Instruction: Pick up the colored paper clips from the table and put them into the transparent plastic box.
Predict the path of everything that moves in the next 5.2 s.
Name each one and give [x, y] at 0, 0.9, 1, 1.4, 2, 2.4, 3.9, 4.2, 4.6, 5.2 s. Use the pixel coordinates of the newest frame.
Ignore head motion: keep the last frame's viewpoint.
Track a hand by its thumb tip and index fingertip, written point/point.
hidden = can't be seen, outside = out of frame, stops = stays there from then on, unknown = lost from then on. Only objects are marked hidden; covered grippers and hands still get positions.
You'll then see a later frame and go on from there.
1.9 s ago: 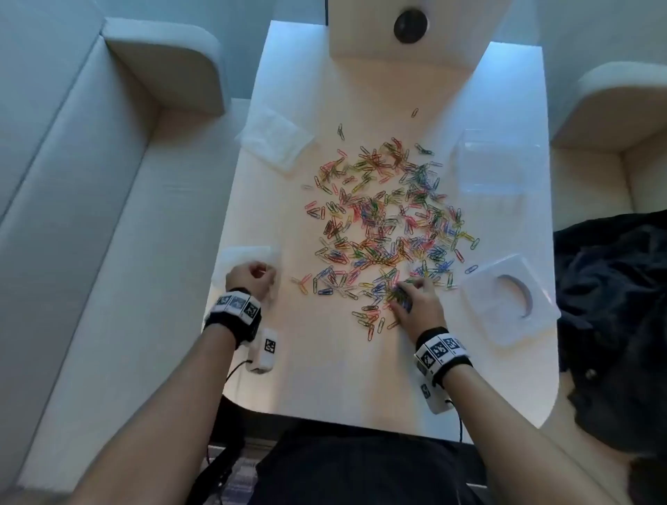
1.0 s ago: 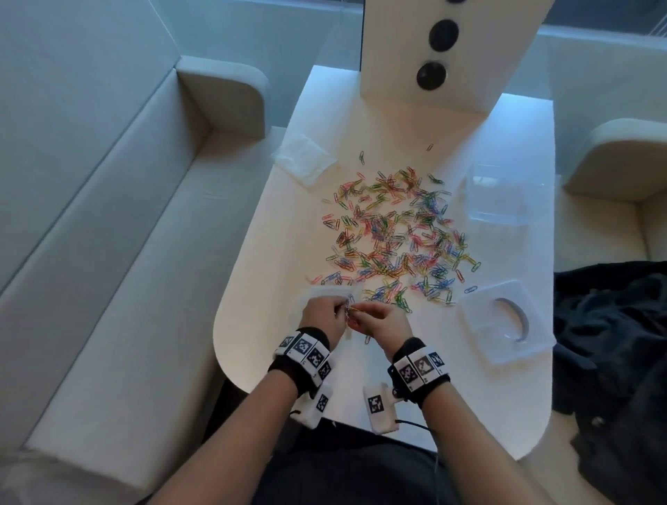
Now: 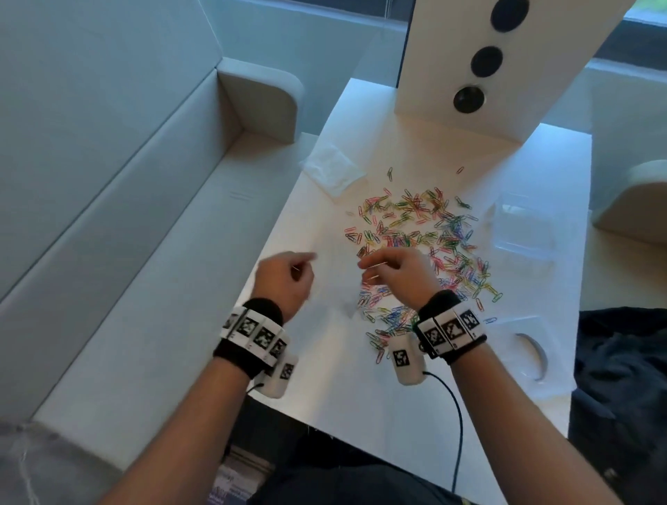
small clear plastic bag: [321, 279] [302, 298] [306, 299] [317, 298] [324, 293] [317, 294] [338, 308] [348, 303] [346, 301] [328, 299]
bunch of colored paper clips: hidden hidden [363, 300] [359, 292] [344, 310] hidden hidden hidden hidden hidden
left hand: [306, 266]/[314, 257] [317, 317]/[324, 312] [320, 316]/[327, 312] [336, 311]/[340, 304] [338, 309]/[347, 300] [329, 307]/[337, 297] [366, 322]/[372, 315] [369, 318]/[378, 311] [364, 315]/[373, 308] [341, 312]/[351, 305]
right hand: [379, 268]/[362, 265] [368, 311]/[360, 313] [366, 301]/[359, 302] [367, 295]/[362, 287] [347, 314]/[339, 310] [361, 302]/[348, 299] [374, 323]/[373, 319] [378, 325]/[371, 320] [373, 322]/[369, 315] [392, 354]/[417, 318]

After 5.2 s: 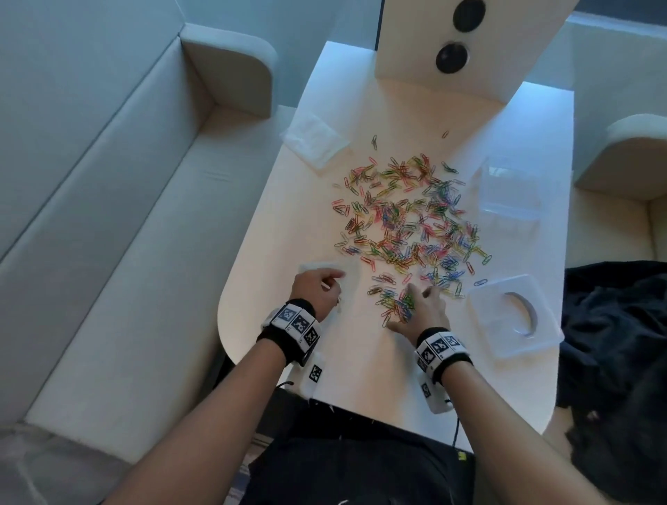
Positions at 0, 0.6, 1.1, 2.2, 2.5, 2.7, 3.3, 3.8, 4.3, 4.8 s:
small clear plastic bag: [321, 273] [328, 282] [337, 287] [315, 287] [322, 288] [329, 286] [338, 288] [306, 263] [295, 224] [316, 245]
bunch of colored paper clips: [403, 305] [409, 300] [369, 292] hidden hidden hidden hidden hidden hidden hidden
bunch of colored paper clips: hidden hidden hidden [376, 290] [386, 290] [398, 289] [365, 293] hidden hidden hidden
left hand: [335, 285]/[345, 277] [345, 297]/[354, 288] [361, 294]/[369, 286] [322, 297]/[330, 288] [335, 298]/[343, 289] [346, 296]/[353, 288] [358, 294]/[364, 286] [307, 252]/[318, 246] [295, 225]/[300, 222] [333, 252]/[334, 247]
right hand: [388, 323]/[411, 286] [413, 298]/[411, 294] [371, 289]/[370, 288] [371, 304]/[376, 275] [388, 292]/[387, 290] [404, 287]/[404, 285] [376, 298]/[368, 297] [355, 224]/[341, 222] [359, 227]/[353, 230] [368, 228]/[365, 221]

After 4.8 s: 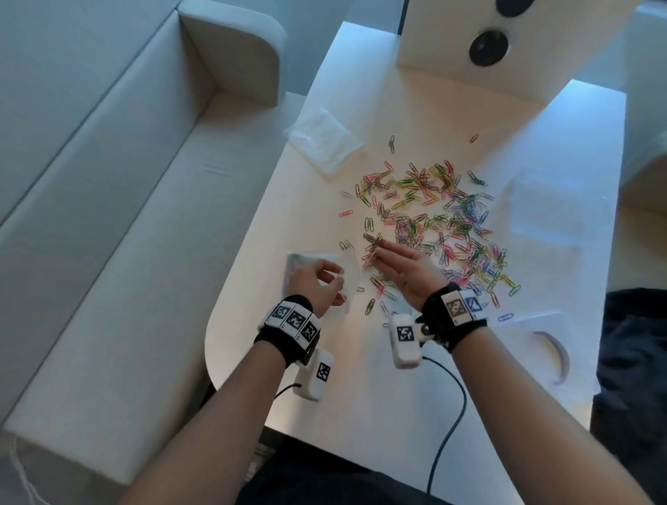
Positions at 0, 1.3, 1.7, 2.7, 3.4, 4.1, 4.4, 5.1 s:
small clear plastic bag: [320, 270] [312, 276] [322, 285] [341, 292] [317, 305] [357, 303] [359, 302] [319, 307]
bunch of colored paper clips: hidden hidden hidden hidden [401, 300] [391, 307] [387, 311] hidden
left hand: [339, 279]/[341, 273] [314, 280]/[322, 272] [339, 297]/[347, 291] [350, 304]/[354, 294] [325, 314]/[333, 303] [382, 310]/[387, 302] [378, 307]/[383, 299] [314, 280]/[324, 274]
right hand: [382, 254]/[378, 245] [356, 308]/[346, 269] [392, 290]/[383, 293] [391, 296]/[392, 280] [402, 302]/[399, 297] [400, 310]/[388, 305] [401, 310]/[384, 301] [439, 312]/[464, 271]

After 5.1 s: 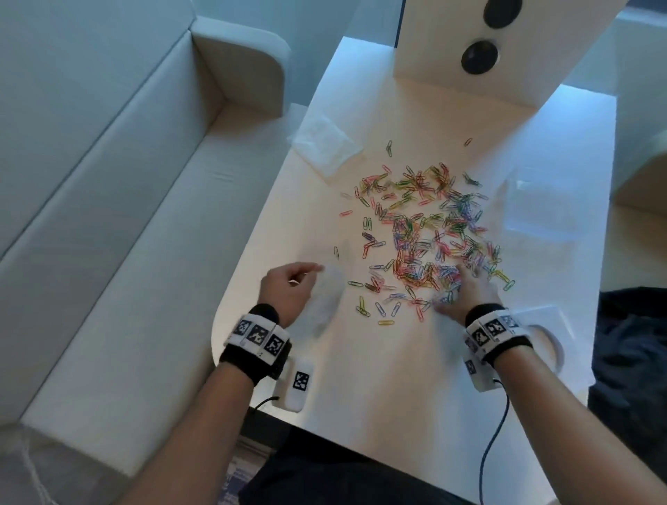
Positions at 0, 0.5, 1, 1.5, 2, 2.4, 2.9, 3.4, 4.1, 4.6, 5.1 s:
small clear plastic bag: [318, 297] [332, 291] [355, 292] [356, 288] [355, 290] [339, 289] [291, 288] [306, 294] [327, 296] stops
bunch of colored paper clips: [449, 285] [439, 277] [434, 282] [383, 294] [375, 304] hidden hidden hidden hidden hidden hidden
bunch of colored paper clips: hidden hidden hidden hidden hidden hidden hidden hidden [377, 263] [361, 294] [357, 298]
left hand: [313, 272]/[322, 266] [343, 287]/[343, 287] [370, 286]/[370, 286] [374, 288]/[378, 283] [370, 292]/[376, 283] [345, 283]/[352, 274] [273, 270]/[284, 262] [300, 283]/[310, 275] [351, 292]/[357, 287] [345, 288]/[355, 279] [348, 289]/[356, 279]
right hand: [434, 305]/[459, 266] [442, 275]/[434, 270] [447, 282]/[440, 270] [385, 298]/[384, 277] [379, 306]/[369, 305] [364, 293]/[351, 300] [341, 291]/[334, 253] [359, 315]/[352, 282] [376, 268]/[378, 254] [368, 292]/[358, 281] [357, 292]/[360, 291]

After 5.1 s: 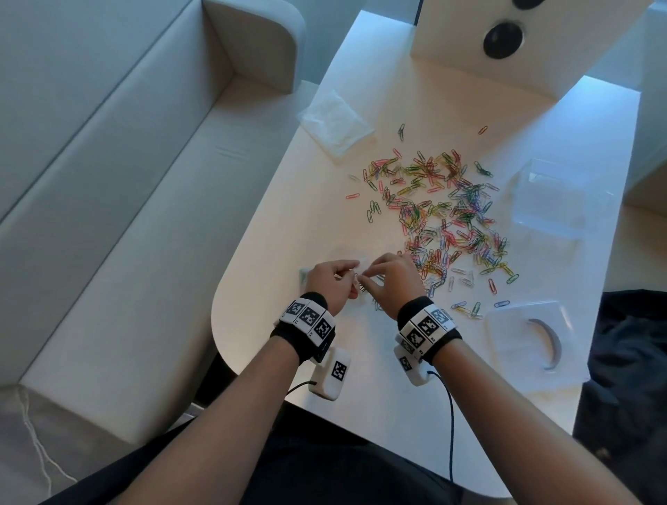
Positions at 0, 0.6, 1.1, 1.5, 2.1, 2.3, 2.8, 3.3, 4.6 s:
small clear plastic bag: [332, 276] [336, 277] [332, 279] [321, 278] [331, 281] [339, 280] [356, 282] [363, 284] [337, 276]
bunch of colored paper clips: hidden hidden hidden hidden [431, 255] [440, 259] [383, 286] hidden hidden
left hand: [351, 272]/[360, 263] [350, 270]/[359, 261] [347, 273]/[353, 262] [315, 263]/[323, 253] [343, 284]/[352, 275] [354, 284]/[362, 274] [374, 282]/[382, 273] [374, 280]/[384, 273] [360, 271]/[358, 274]
right hand: [360, 276]/[362, 275] [372, 271]/[364, 271] [362, 281]/[354, 279] [374, 296]/[364, 268] [434, 256]/[429, 249] [444, 260]/[444, 252] [391, 280]/[387, 277] [389, 288]/[379, 295] [435, 278]/[437, 271]

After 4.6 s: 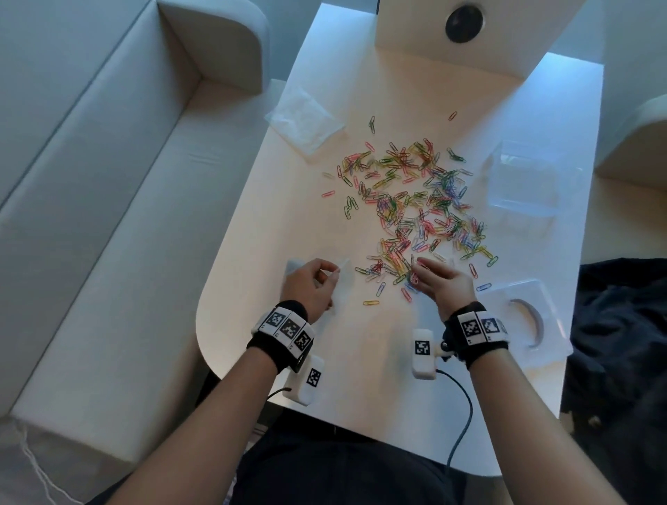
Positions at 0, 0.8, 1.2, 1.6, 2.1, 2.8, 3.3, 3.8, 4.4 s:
small clear plastic bag: [317, 277] [338, 281] [317, 282] [313, 285] [321, 279] [324, 277] [312, 282] [311, 284] [332, 276]
bunch of colored paper clips: hidden hidden hidden [405, 236] [401, 262] [341, 277] hidden hidden hidden
left hand: [339, 270]/[338, 272] [348, 275]/[351, 273] [309, 267]/[314, 262] [305, 269]/[310, 265] [320, 269]/[324, 267] [328, 272]/[338, 269] [299, 270]/[309, 265] [306, 276]/[315, 272] [341, 268]/[350, 263]
right hand: [415, 269]/[417, 262] [357, 278]/[353, 279] [388, 306]/[428, 266] [386, 260]/[400, 233] [403, 261]/[405, 257] [350, 286]/[343, 290] [360, 288]/[345, 269] [398, 270]/[390, 255] [407, 257]/[404, 246]

